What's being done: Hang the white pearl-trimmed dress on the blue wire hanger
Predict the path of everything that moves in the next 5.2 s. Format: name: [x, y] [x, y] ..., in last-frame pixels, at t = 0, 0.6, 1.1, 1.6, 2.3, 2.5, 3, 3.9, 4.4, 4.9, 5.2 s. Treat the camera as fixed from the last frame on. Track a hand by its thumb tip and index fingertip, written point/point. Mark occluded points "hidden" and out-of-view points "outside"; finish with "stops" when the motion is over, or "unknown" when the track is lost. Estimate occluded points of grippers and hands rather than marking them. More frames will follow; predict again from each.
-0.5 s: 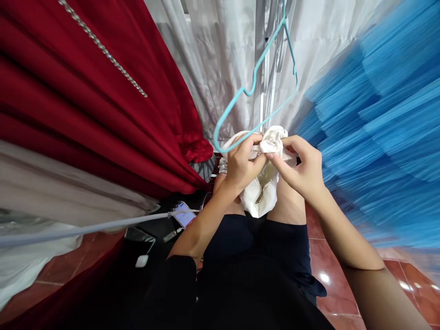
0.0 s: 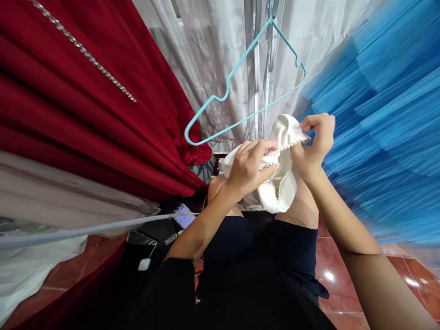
white pearl-trimmed dress: [274, 174] [251, 175] [241, 177] [252, 173] [263, 170] [267, 165] [270, 159] [262, 171] [260, 169] [255, 165] [250, 159]
light blue wire hanger: [258, 87] [259, 79] [270, 80] [277, 81] [271, 81] [272, 81] [272, 82] [269, 85] [270, 82] [270, 83] [265, 82]
left hand: [269, 161]/[276, 151] [211, 150]/[204, 153] [168, 96]/[148, 95] [239, 98]/[239, 86] [255, 124]/[264, 123] [254, 126]/[264, 125] [254, 128]/[264, 127] [257, 125]/[261, 128] [252, 116]/[257, 115] [195, 102]/[204, 76] [131, 88]/[131, 61]
right hand: [295, 132]/[298, 133] [269, 104]/[272, 116] [275, 114]/[278, 123] [272, 122]/[273, 127] [342, 129]/[352, 121] [370, 115]/[385, 104] [381, 82]/[376, 82] [263, 115]/[265, 121] [263, 119]/[264, 125] [257, 124]/[260, 126] [260, 120]/[265, 122]

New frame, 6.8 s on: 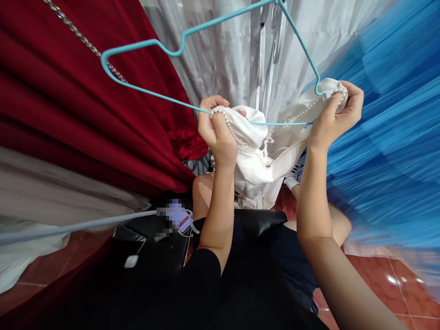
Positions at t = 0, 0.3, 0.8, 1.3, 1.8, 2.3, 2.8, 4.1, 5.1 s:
white pearl-trimmed dress: [260, 165] [267, 162] [258, 161] [252, 164] [235, 165] [231, 167] [251, 169] [265, 158] [258, 160]
light blue wire hanger: [244, 72] [256, 72] [247, 72] [244, 71] [252, 71] [262, 70] [271, 75] [268, 75] [266, 75]
left hand: [214, 110]/[227, 103] [220, 111]/[230, 103] [226, 108]/[231, 109] [220, 123]/[223, 122] [132, 92]/[119, 62] [110, 34]/[92, 28] [270, 111]/[277, 107] [265, 121]/[276, 125] [264, 118]/[273, 121]
right hand: [343, 89]/[337, 86] [384, 120]/[386, 112] [284, 116]/[272, 110] [285, 116]/[271, 113] [286, 115]/[273, 105] [285, 119]/[276, 105] [286, 120]/[276, 110] [378, 81]/[381, 88] [292, 108]/[292, 97]

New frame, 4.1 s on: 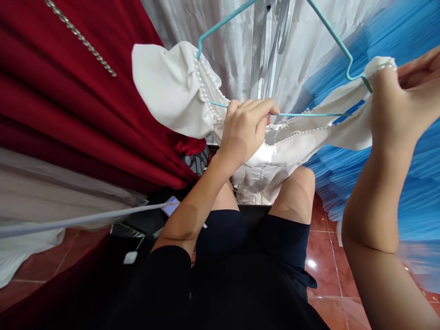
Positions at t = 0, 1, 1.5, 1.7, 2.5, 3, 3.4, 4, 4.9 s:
white pearl-trimmed dress: [267, 154] [261, 157] [261, 157] [261, 157] [258, 154] [265, 158] [268, 155] [276, 153] [256, 158]
left hand: [269, 116]/[280, 120] [267, 113]/[277, 117] [258, 93]/[258, 79] [239, 78]/[228, 51] [205, 109]/[199, 105] [257, 116]/[265, 113] [252, 115]/[260, 114] [251, 116]/[261, 114] [235, 130]/[238, 122]
right hand: [388, 74]/[391, 82] [299, 102]/[300, 90] [278, 111]/[274, 121] [279, 110]/[274, 118] [280, 107]/[277, 116] [285, 108]/[279, 111] [327, 97]/[354, 65] [402, 106]/[405, 101] [281, 111]/[279, 117]

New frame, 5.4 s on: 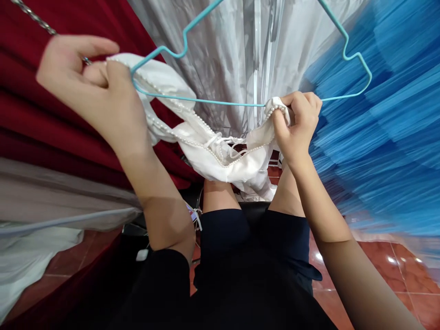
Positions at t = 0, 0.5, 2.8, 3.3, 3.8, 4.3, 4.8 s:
white pearl-trimmed dress: [230, 158] [243, 161] hidden hidden hidden [265, 145] [259, 152]
light blue wire hanger: [261, 53] [266, 63] [280, 72] [280, 72] [273, 59] [273, 49] [277, 52]

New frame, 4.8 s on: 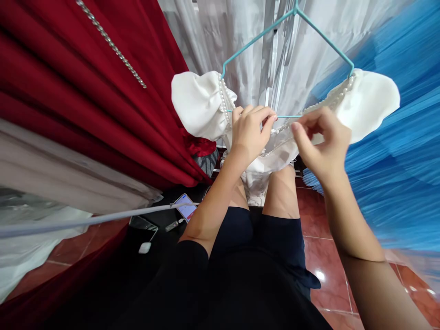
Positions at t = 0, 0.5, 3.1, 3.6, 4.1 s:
white pearl-trimmed dress: [269, 154] [269, 154] [269, 158] [274, 161] [267, 156]
light blue wire hanger: [290, 75] [286, 75] [263, 93] [279, 93] [281, 89]
left hand: [274, 116]/[276, 123] [252, 107]/[261, 96] [254, 122]/[264, 121] [259, 120]/[269, 120] [259, 122]/[270, 122]
right hand: [298, 121]/[301, 124] [274, 115]/[272, 110] unknown

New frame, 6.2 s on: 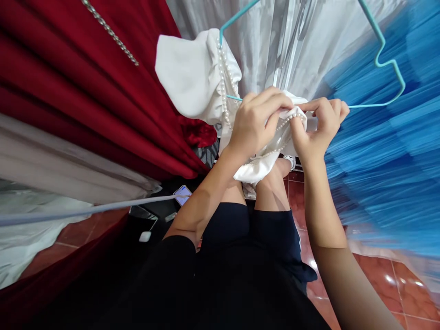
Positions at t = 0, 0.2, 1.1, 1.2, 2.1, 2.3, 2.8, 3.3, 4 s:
white pearl-trimmed dress: [260, 156] [262, 157] [280, 147] [281, 147] [262, 145] [258, 141] [267, 151] [271, 157] [283, 148]
light blue wire hanger: [301, 57] [301, 56] [303, 48] [302, 50] [297, 53] [297, 53] [281, 53] [290, 56] [285, 52]
left hand: [286, 105]/[295, 111] [284, 105]/[292, 109] [281, 104]/[290, 111] [281, 104]/[289, 110] [263, 58]/[231, 99] [217, 28]/[184, 67] [226, 111]/[230, 115] [273, 109]/[276, 110] [262, 103]/[274, 106]
right hand: [293, 112]/[296, 113] [298, 119]/[294, 110] [412, 41]/outside [404, 46]/[433, 18] [280, 101]/[281, 111] [282, 103]/[285, 112] [275, 100]/[279, 110] [280, 104]/[279, 108] [439, 62]/[413, 58]

